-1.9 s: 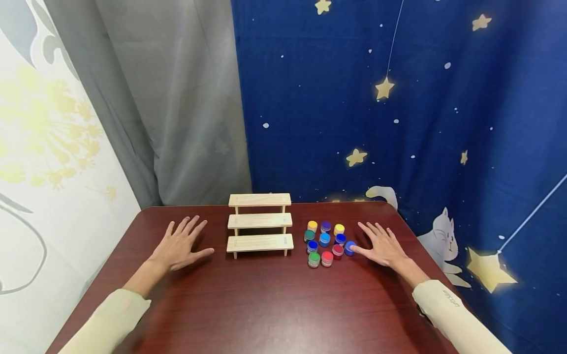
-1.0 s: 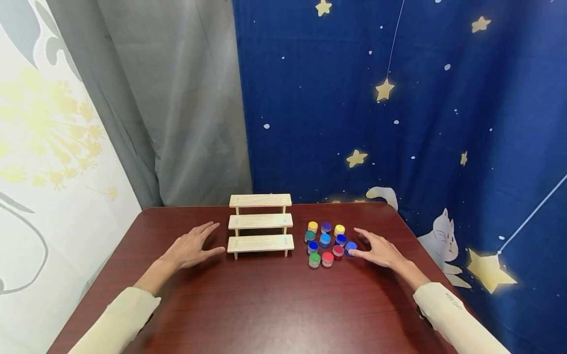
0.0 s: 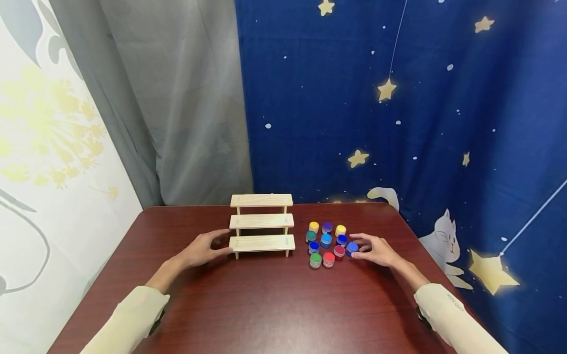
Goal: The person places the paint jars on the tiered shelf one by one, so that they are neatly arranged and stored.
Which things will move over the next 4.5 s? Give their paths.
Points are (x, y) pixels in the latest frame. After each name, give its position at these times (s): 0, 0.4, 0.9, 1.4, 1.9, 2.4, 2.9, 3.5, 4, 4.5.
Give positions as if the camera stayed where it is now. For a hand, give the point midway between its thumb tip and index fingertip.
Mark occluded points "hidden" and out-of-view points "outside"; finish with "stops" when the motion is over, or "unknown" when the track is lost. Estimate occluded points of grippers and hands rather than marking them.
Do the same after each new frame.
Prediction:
blue paint jar: (352, 249) (352, 249) (352, 249) (353, 249) (356, 248) (349, 238) (335, 231) (322, 224) (313, 220) (301, 215)
right hand: (347, 246) (346, 248) (346, 248) (346, 249) (349, 248) (344, 238) (329, 231) (315, 224) (305, 219) (293, 215)

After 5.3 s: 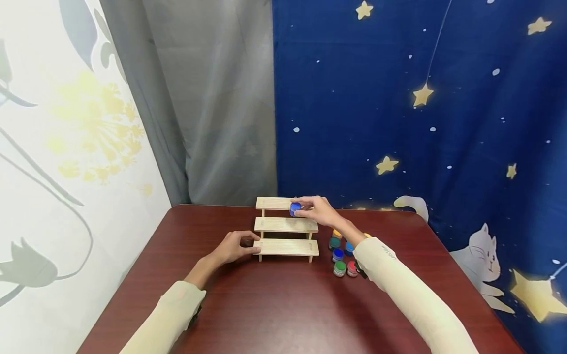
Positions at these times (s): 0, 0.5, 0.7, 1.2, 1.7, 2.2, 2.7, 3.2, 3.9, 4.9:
blue paint jar: (296, 208) (283, 201) (277, 199) (266, 198) stops
right hand: (288, 207) (274, 199) (269, 198) (258, 196) (257, 196) (263, 196) (273, 198) (285, 200) (301, 204) (324, 220)

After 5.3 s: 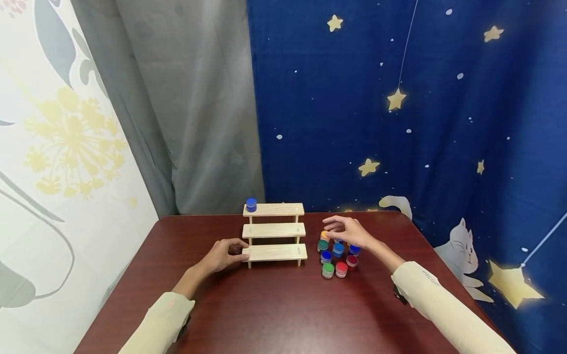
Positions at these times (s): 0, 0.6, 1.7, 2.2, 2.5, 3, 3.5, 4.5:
dark red paint jar: (352, 262) (352, 262) (352, 262) (355, 266) (355, 266) (358, 261) (353, 251) (326, 232)
right hand: (321, 229) (335, 242) (347, 262) (349, 267) (350, 268) (353, 262) (348, 251) (322, 232)

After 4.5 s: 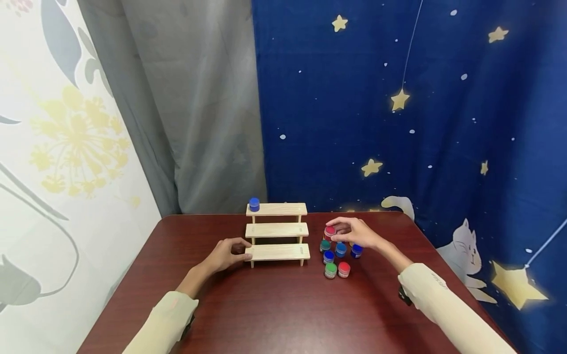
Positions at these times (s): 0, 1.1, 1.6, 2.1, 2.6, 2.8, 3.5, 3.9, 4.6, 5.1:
dark red paint jar: (330, 232) (298, 214) (285, 207) (276, 203) stops
right hand: (325, 232) (293, 215) (279, 206) (269, 202) (265, 202) (266, 202) (275, 205) (281, 208) (290, 217) (295, 227)

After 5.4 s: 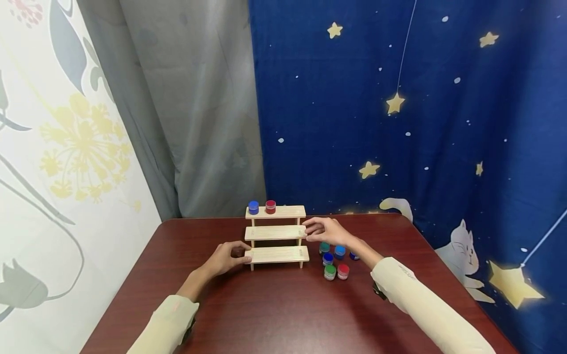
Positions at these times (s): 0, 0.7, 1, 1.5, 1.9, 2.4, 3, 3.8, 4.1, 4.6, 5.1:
bright red paint jar: (343, 271) (343, 271) (343, 271) (343, 271) (343, 271) (343, 271) (343, 271) (344, 259) (340, 253) (333, 247) (328, 242)
right hand: (300, 232) (315, 244) (321, 250) (331, 257) (334, 261) (336, 270) (337, 272) (338, 259) (334, 254) (326, 247) (321, 243)

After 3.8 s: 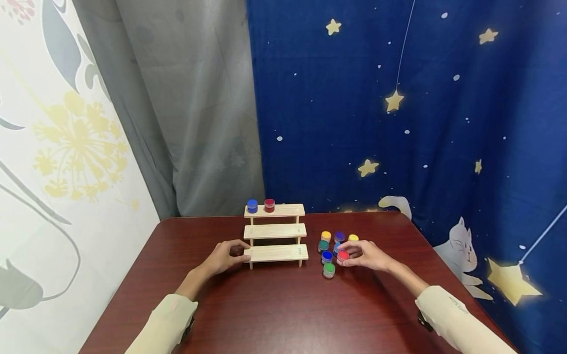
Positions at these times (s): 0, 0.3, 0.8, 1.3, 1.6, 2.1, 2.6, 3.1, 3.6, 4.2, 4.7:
bright red paint jar: (343, 258) (339, 252) (332, 245) (327, 241) (324, 239) (318, 232) (312, 226) (304, 216) (298, 210) (290, 205) (288, 204)
right hand: (337, 257) (333, 252) (325, 246) (320, 242) (317, 239) (311, 232) (307, 226) (297, 216) (290, 209) (283, 205) (281, 203)

